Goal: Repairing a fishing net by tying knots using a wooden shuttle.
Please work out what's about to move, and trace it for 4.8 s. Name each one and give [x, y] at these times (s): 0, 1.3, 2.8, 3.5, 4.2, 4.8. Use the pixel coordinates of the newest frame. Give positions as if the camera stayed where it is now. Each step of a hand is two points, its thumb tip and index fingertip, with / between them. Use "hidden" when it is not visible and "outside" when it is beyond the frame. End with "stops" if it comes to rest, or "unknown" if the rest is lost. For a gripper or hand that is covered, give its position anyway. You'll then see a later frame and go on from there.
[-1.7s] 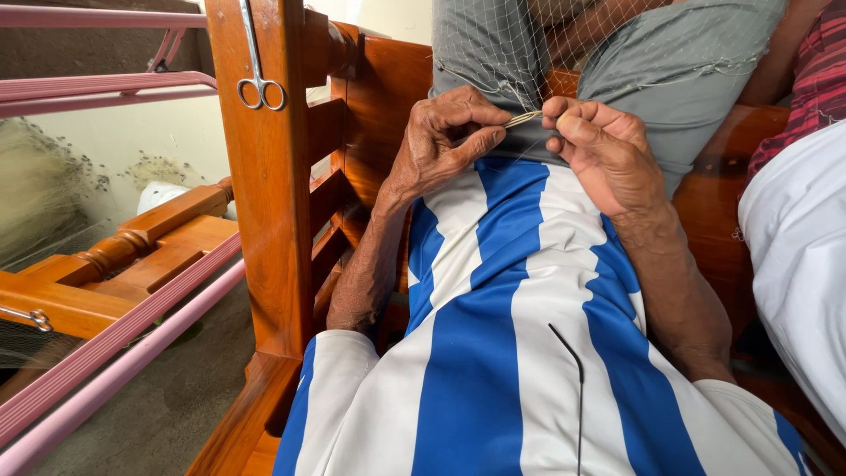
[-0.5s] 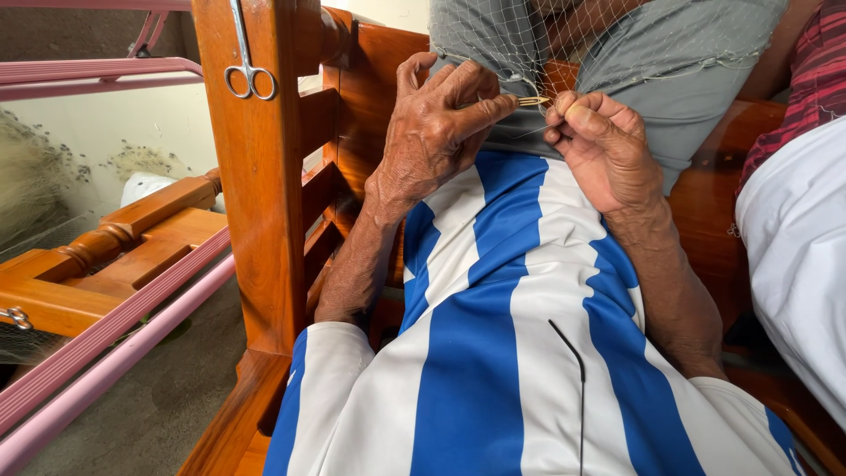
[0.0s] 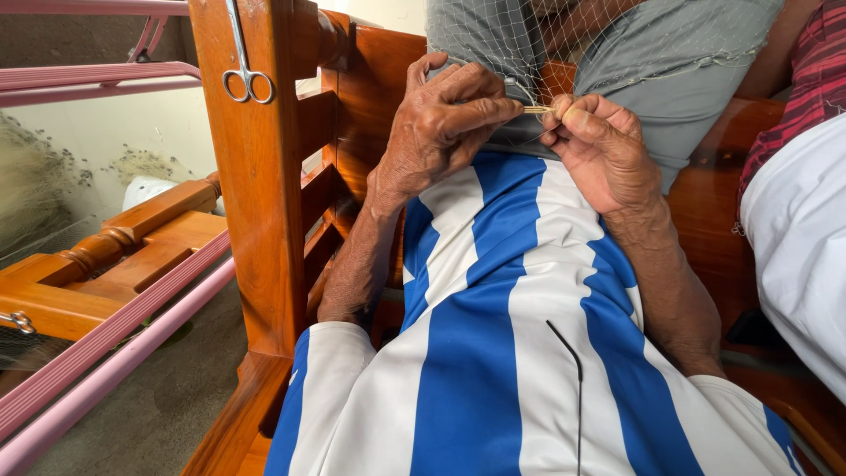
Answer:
wooden netting shuttle: [524, 110] [650, 249] [629, 221] [551, 181] [546, 147] [547, 223]
fishing net: [568, 37] [565, 22] [556, 34] [580, 0] [581, 21] [572, 32]
left hand: [500, 109]/[521, 109] [639, 269]/[665, 270] [636, 220]/[643, 216] [551, 156]/[558, 147] [551, 138]/[537, 98] [541, 220]/[546, 223]
right hand: [572, 120]/[572, 125] [558, 140]/[555, 145] [534, 164]/[535, 170] [569, 128]/[564, 136] [554, 142]/[553, 145] [545, 128]/[539, 130]

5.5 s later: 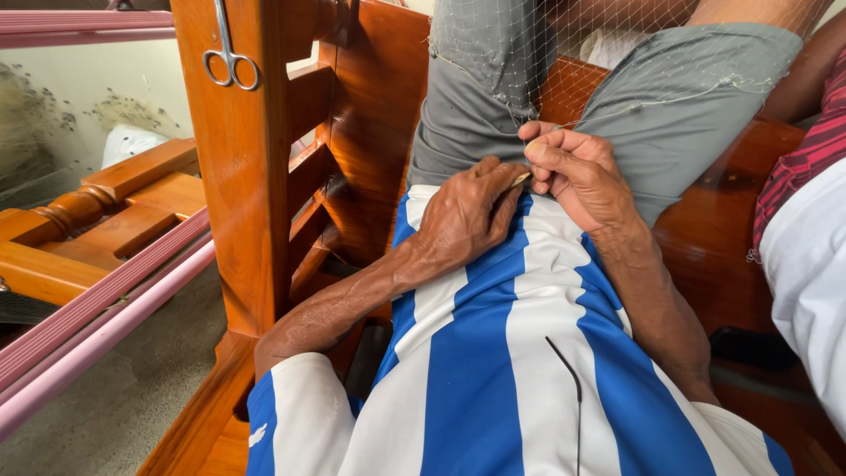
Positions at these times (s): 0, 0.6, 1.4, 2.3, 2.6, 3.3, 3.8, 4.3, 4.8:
wooden netting shuttle: [517, 181] [543, 223] [536, 138] [521, 87] [559, 128] [461, 102] [511, 155] [553, 201] [546, 214]
fishing net: [562, 56] [558, 52] [589, 31] [603, 33] [610, 25] [586, 36] [590, 46] [578, 56] [579, 60]
left hand: [518, 185]/[528, 177] [539, 220]/[552, 197] [509, 171]/[542, 118] [524, 102]/[551, 97] [541, 132]/[588, 108] [472, 108]/[490, 82] [484, 127]/[491, 107] [550, 199]/[563, 184] [549, 204]/[557, 196]
right hand: [532, 146]/[532, 151] [538, 143]/[535, 149] [587, 127]/[581, 131] [584, 134]/[584, 140] [582, 128]/[580, 130] [576, 104]/[556, 108] [570, 109]/[558, 118] [570, 123]/[548, 135] [569, 136]/[563, 152]

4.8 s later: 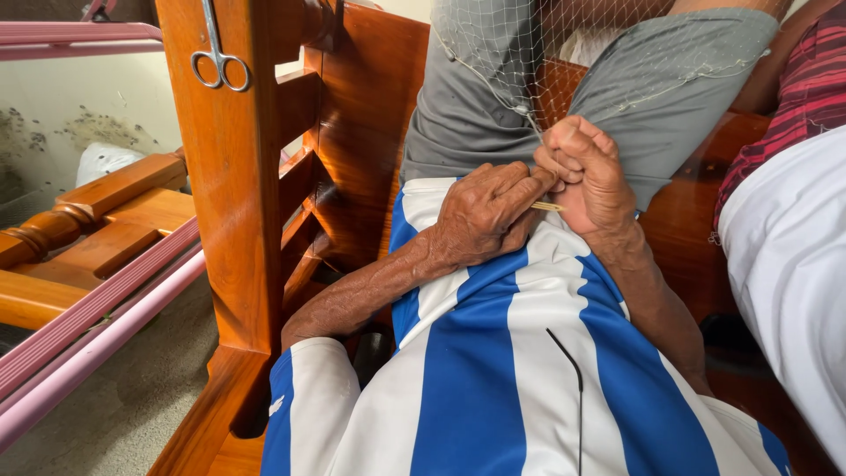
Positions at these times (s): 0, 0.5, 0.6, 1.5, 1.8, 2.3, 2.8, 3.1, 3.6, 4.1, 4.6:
wooden netting shuttle: [539, 205] [529, 166] [530, 168] [538, 146] [537, 146] [543, 148] [559, 151] [572, 142] [625, 152] [631, 82] [558, 74]
fishing net: [562, 56] [559, 72] [561, 74] [558, 86] [561, 87] [559, 85] [554, 69] [559, 63] [574, 57] [596, 53] [594, 61]
left hand: [542, 195]/[549, 187] [529, 172]/[530, 139] [530, 173]/[530, 143] [533, 155]/[531, 139] [530, 155]/[529, 136] [535, 159]/[538, 136] [546, 175]/[561, 162] [553, 160]/[567, 136] [609, 153]/[615, 144] [595, 88]/[622, 91] [566, 81]/[586, 93]
right hand: [557, 130]/[551, 145] [598, 147]/[586, 112] [596, 147]/[591, 110] [584, 155]/[579, 118] [584, 153]/[576, 118] [578, 157]/[578, 117] [577, 157]/[591, 125] [575, 158]/[605, 119] [579, 165]/[631, 108] [589, 153]/[611, 136] [598, 143]/[576, 136]

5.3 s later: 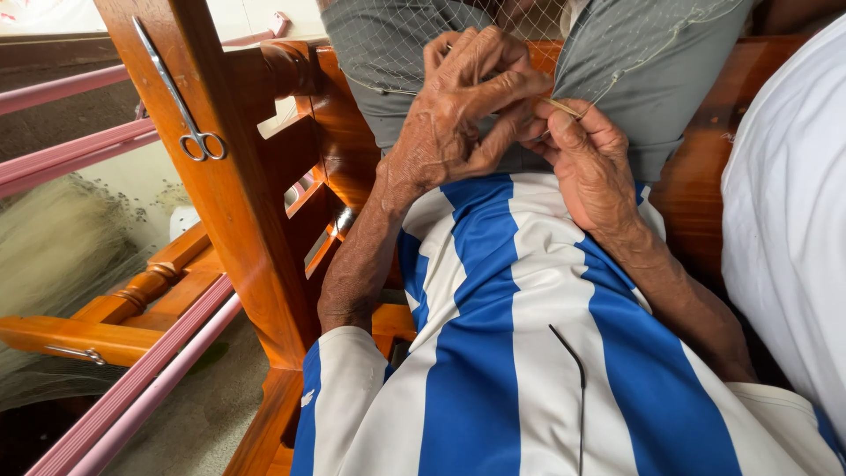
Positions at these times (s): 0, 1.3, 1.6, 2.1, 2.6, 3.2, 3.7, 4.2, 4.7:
wooden netting shuttle: [549, 100] [586, 271] [494, 120] [498, 134] [569, 192] [582, 230] [594, 268] [623, 307] [689, 218]
fishing net: [549, 33] [507, 59] [512, 56] [514, 57] [505, 54] [516, 57] [519, 63] [524, 60] [524, 55]
left hand: [526, 99]/[550, 89] [556, 268]/[594, 257] [465, 149]/[484, 117] [487, 131]/[504, 124] [546, 179]/[574, 190] [506, 192]/[526, 184] [592, 272]/[598, 274] [611, 311]/[639, 314] [740, 225]/[757, 239]
right hand: [559, 120]/[540, 110] [552, 136]/[544, 133] [543, 140]/[538, 134] [544, 143]/[539, 140] [544, 142]/[545, 132] [551, 140]/[550, 135] [578, 119]/[552, 126] [581, 113]/[555, 118] [549, 141]/[541, 132]

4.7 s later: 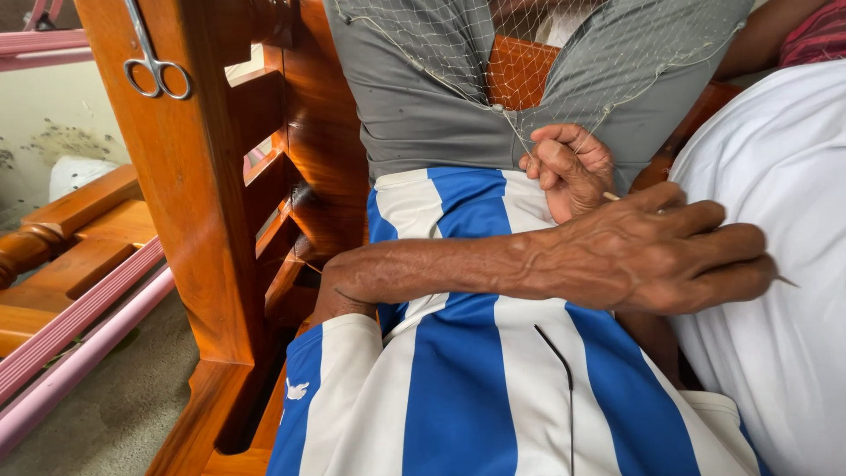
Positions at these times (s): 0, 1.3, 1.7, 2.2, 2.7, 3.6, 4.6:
wooden netting shuttle: [701, 238] [516, 144] [537, 188] [608, 234] [614, 242] [613, 246] [516, 67]
fishing net: [535, 56] [526, 68] [533, 71] [528, 61] [534, 62] [538, 68] [551, 63]
left hand: [750, 249]/[761, 263] [506, 168]/[516, 155] [528, 200]/[538, 188] [603, 238]/[621, 232] [598, 249]/[619, 236] [597, 252]/[618, 240] [532, 83]/[552, 87]
right hand: [546, 147]/[538, 137] [542, 119]/[537, 125] [554, 118]/[544, 118] [540, 123]/[538, 113] [551, 114]/[546, 110] [546, 124]/[544, 114] [561, 141]/[552, 145]

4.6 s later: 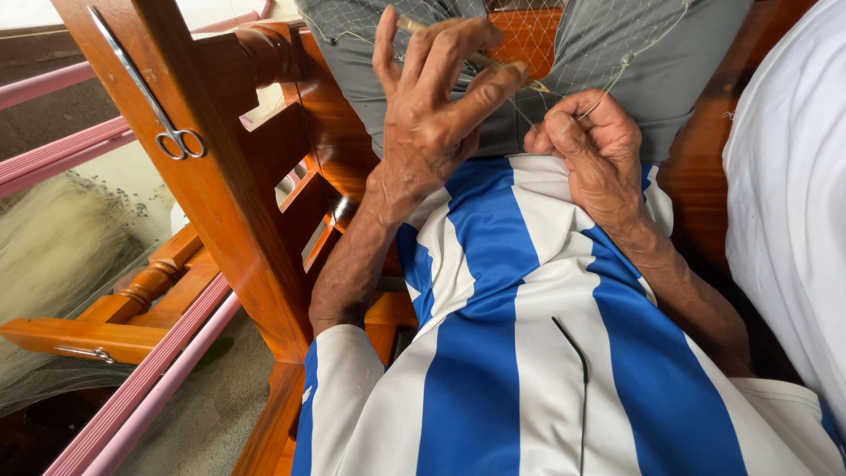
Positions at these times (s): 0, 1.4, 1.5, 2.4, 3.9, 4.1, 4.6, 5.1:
wooden netting shuttle: [476, 57] [523, 63] [523, 66] [598, 212] [467, 70] [491, 96] [548, 213] [536, 96]
fishing net: [529, 37] [552, 37] [556, 37] [520, 43] [528, 39] [524, 32] stops
left hand: [496, 69]/[519, 68] [495, 69]/[542, 80] [501, 67]/[543, 82] [605, 236]/[633, 238] [463, 112]/[466, 51] [488, 141]/[493, 96] [523, 226]/[538, 194] [501, 97]/[527, 84]
right hand: [555, 117]/[550, 123] [566, 115]/[566, 118] [566, 115]/[567, 116] [616, 104]/[572, 133] [589, 96]/[586, 103] [588, 88]/[586, 92] [574, 114]/[564, 82] [568, 106]/[564, 106]

